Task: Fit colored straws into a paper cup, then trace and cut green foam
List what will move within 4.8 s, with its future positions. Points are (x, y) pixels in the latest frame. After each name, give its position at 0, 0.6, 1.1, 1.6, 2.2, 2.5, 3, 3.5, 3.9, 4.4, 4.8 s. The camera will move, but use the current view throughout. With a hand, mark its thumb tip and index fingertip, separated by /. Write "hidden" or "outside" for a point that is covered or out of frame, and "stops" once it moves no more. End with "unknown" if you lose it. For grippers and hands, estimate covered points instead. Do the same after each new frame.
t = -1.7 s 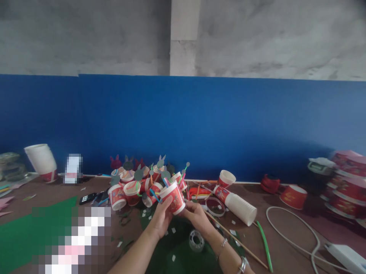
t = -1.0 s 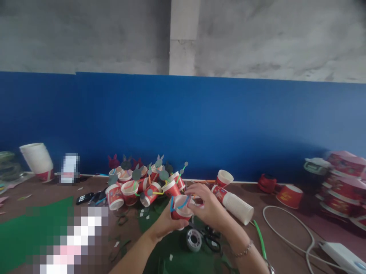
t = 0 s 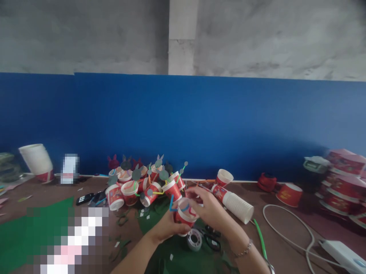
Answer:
red and white paper cup: (185, 214) (181, 209) (181, 209) (186, 207) (187, 210) (187, 211) (184, 210) (184, 209) (183, 209) (182, 200) (181, 206)
blue straw: (172, 203) (164, 196) (167, 194) (175, 190) (179, 193) (177, 193) (176, 195) (176, 195) (174, 195) (167, 196) (166, 200)
left hand: (190, 231)/(193, 206) (181, 213)/(185, 202) (189, 210)/(187, 204) (175, 198)/(176, 197) (177, 199)/(175, 203) (177, 201)/(174, 205) (177, 200)/(172, 197) (177, 200)/(173, 197) (178, 202)/(173, 198) (190, 214)/(182, 191) (191, 217)/(180, 191)
right hand: (190, 200)/(185, 195) (201, 187)/(198, 185) (184, 203)/(182, 202) (191, 197)/(192, 203) (190, 202)/(190, 207) (189, 203)/(188, 208) (186, 206)/(182, 211) (186, 206)/(183, 211) (186, 207)/(182, 210) (186, 199)/(185, 205) (182, 205)/(183, 214)

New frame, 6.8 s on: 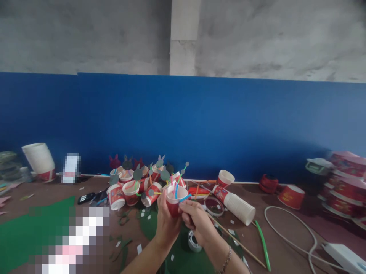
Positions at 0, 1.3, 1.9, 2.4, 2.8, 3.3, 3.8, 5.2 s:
red and white paper cup: (175, 201) (174, 200) (175, 200) (187, 211) (185, 209) (187, 211) (185, 212) (170, 195)
blue straw: (184, 199) (178, 198) (178, 192) (171, 213) (167, 196) (169, 195) (172, 192) (151, 197)
left hand: (179, 207)/(164, 192) (180, 208)/(163, 190) (181, 207)/(163, 188) (193, 223)/(187, 194) (193, 218)/(185, 195) (192, 220)/(185, 197) (192, 218)/(179, 191) (178, 197)/(172, 193)
right hand: (178, 204)/(181, 212) (176, 206)/(179, 214) (176, 200)/(179, 213) (191, 196)/(188, 190) (190, 199)/(191, 200) (191, 199)/(191, 202) (188, 201)/(189, 205) (173, 213)/(174, 217)

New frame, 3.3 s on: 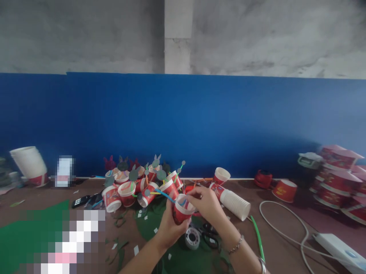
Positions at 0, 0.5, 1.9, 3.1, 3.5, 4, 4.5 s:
red and white paper cup: (183, 209) (181, 211) (166, 195) (168, 194) (173, 194) stops
blue straw: (165, 195) (168, 192) (147, 198) (147, 198) (160, 196) (161, 190) (165, 189)
left hand: (189, 218)/(181, 195) (188, 217)/(175, 190) (174, 196)/(168, 192) (172, 194)/(168, 190) (162, 193)/(161, 184) (167, 193)/(170, 190) (169, 195)/(170, 196)
right hand: (187, 198)/(187, 201) (184, 199)/(185, 204) (170, 212)/(171, 216) (170, 211)/(171, 213) (173, 209)/(173, 213) (178, 207)/(178, 209) (183, 200)/(181, 200)

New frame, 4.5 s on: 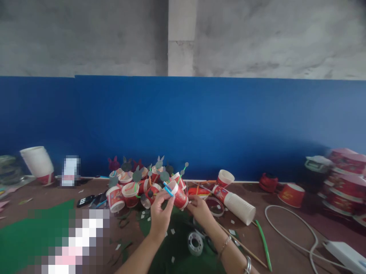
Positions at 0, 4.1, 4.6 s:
blue straw: (169, 191) (179, 201) (171, 187)
left hand: (173, 197)/(173, 198) (179, 210)/(179, 207) (173, 196)/(172, 190)
right hand: (186, 203)/(185, 203) (182, 210)/(186, 219) (183, 206)/(189, 220)

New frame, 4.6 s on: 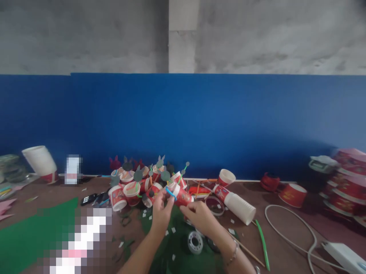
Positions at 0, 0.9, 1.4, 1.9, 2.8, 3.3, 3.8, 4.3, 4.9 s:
red and white paper cup: (180, 195) (158, 218) stops
blue straw: (170, 193) (123, 216) stops
clear tape roll: (195, 242) (195, 242) (191, 228) (190, 222) (193, 211) (202, 204) (202, 204) (200, 207) (176, 247)
dark green foam sheet: (176, 247) (176, 247) (189, 264) (190, 260) (194, 257) (194, 262) (187, 254) (184, 239) (180, 230)
left hand: (174, 197)/(172, 191) (154, 255)/(160, 243) (180, 260)/(189, 238) outside/(184, 237) outside/(191, 246) (189, 249)/(179, 218) (183, 222)/(178, 214) (177, 209)/(174, 204) (176, 211)/(182, 206)
right hand: (183, 207)/(188, 221) (199, 249)/(183, 232) (200, 237)/(188, 222) (194, 232)/(190, 216) (195, 218)/(196, 207) (202, 209)/(206, 202) (202, 210)/(205, 203) (200, 213)/(203, 204) (181, 259)/(179, 239)

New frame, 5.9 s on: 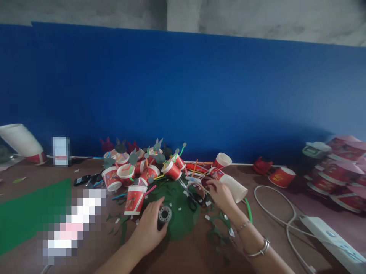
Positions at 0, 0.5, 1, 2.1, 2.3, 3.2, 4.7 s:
paper cup bunny toy with yellow straw: (172, 170) (172, 170) (172, 170) (172, 170) (172, 170) (158, 171) (160, 174)
left hand: (162, 222)/(164, 198) (151, 207)/(158, 195) (158, 208)/(163, 202) (157, 208)/(162, 203) (157, 208)/(163, 203) (159, 211)/(165, 212) (149, 213)/(154, 194)
right hand: (211, 186)/(205, 184) (207, 180)/(200, 180) (207, 179)/(200, 177) (200, 182)/(196, 181) (190, 183)/(189, 176) (157, 180)/(165, 173) (171, 175)/(172, 171)

